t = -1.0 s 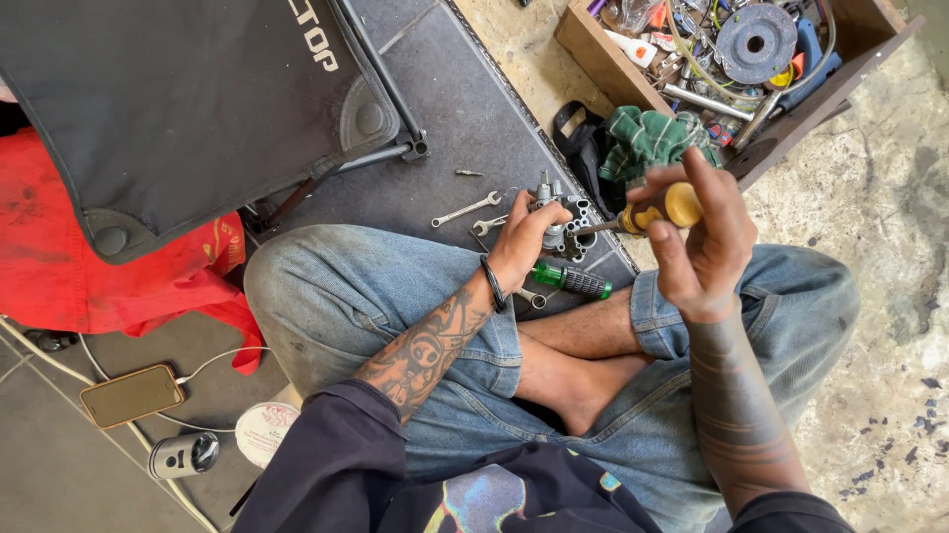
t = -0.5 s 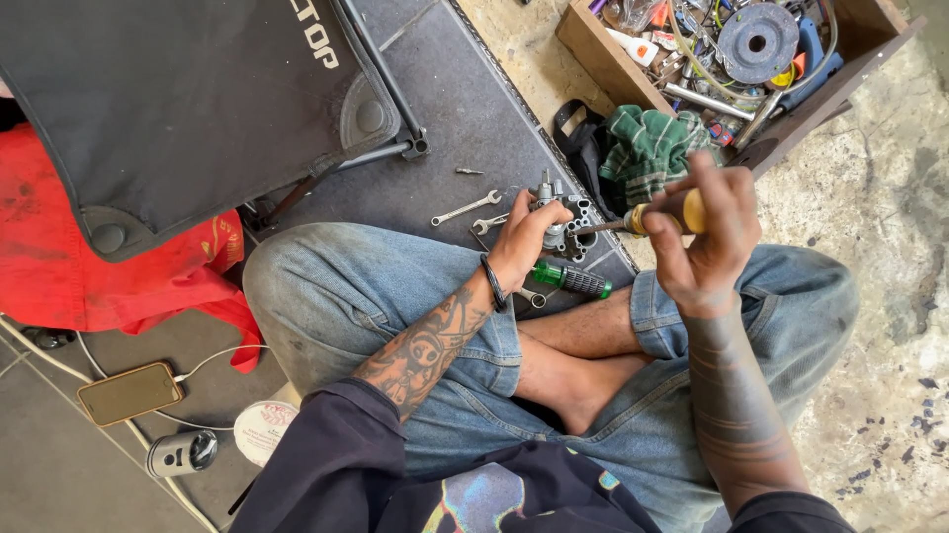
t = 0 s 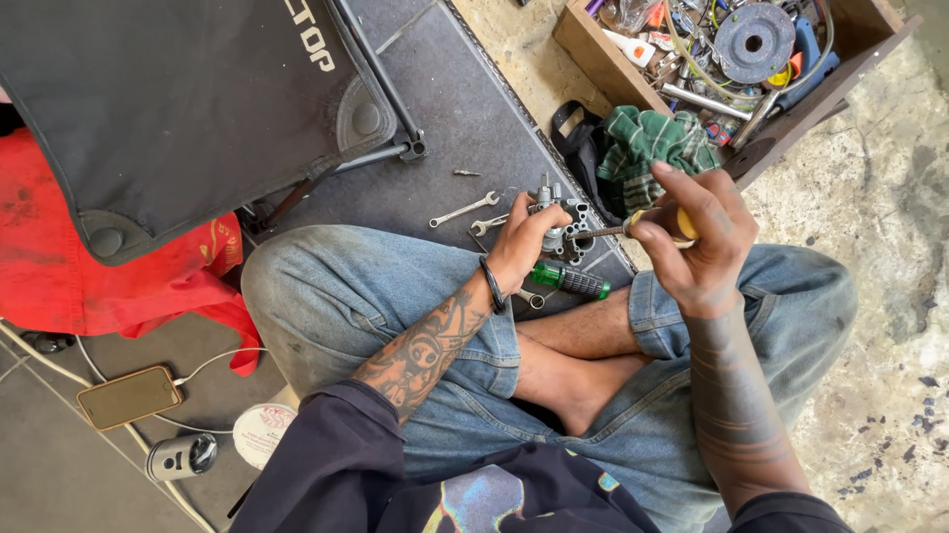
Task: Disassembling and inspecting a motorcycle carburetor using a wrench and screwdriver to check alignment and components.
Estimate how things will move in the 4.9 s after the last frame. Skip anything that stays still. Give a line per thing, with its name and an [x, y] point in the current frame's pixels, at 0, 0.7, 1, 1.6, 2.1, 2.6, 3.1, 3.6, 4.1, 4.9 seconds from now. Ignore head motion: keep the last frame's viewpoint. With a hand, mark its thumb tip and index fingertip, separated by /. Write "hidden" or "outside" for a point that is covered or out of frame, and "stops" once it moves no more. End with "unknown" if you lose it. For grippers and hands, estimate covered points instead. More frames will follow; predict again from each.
gray metal carburetor: [562, 224] [562, 221] [563, 223] [564, 221] [556, 203] [488, 161] [495, 165] [516, 168] [473, 149] [469, 152]
yellow and brown handled screwdriver: [647, 224] [641, 219] [643, 231] [621, 220] [663, 201] [562, 222] [536, 256] stops
left hand: [568, 214]/[552, 211] [566, 212]/[550, 209] [571, 215]/[554, 211] [573, 208]/[558, 207] [554, 185]/[546, 178] [450, 116]/[473, 138] [472, 132]/[482, 145] [497, 144]/[503, 153] [449, 130]/[454, 136] [429, 130]/[438, 126]
right hand: [629, 229]/[657, 167] [647, 228]/[652, 160] [607, 233]/[655, 191] [588, 232]/[631, 164] [672, 168]/[692, 142] [559, 211]/[581, 190] [550, 261]/[559, 225] [584, 207]/[596, 183] [581, 189]/[585, 172] [465, 182]/[477, 171]

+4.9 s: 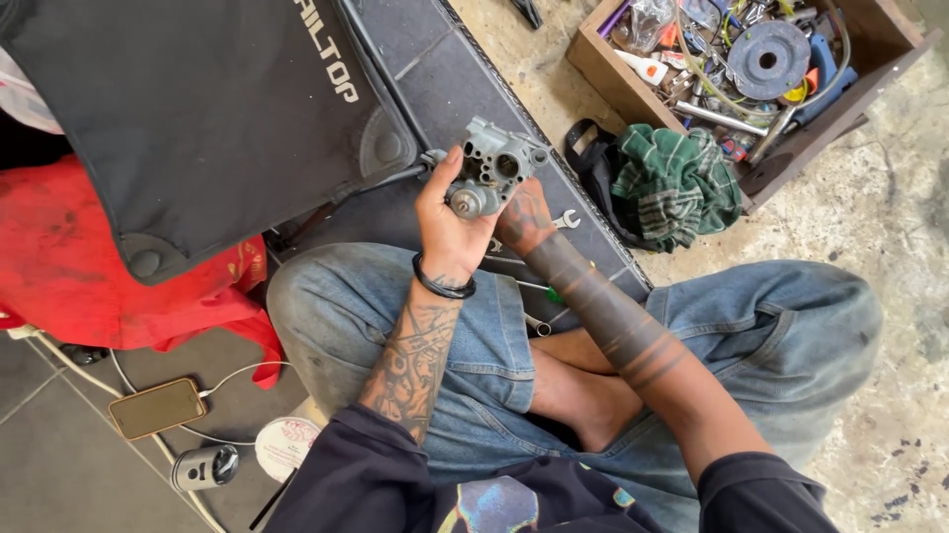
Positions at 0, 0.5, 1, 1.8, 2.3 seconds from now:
gray metal carburetor: [491, 170] [497, 180] [519, 193] stops
left hand: [454, 151]/[461, 147] [453, 158]/[479, 155] [481, 170]/[508, 168] [482, 175]/[511, 173] [490, 174]/[505, 176]
right hand: [485, 198]/[496, 188] [591, 210]/[601, 198] [593, 201]/[601, 191] [572, 211]/[577, 203] [581, 206]/[588, 202]

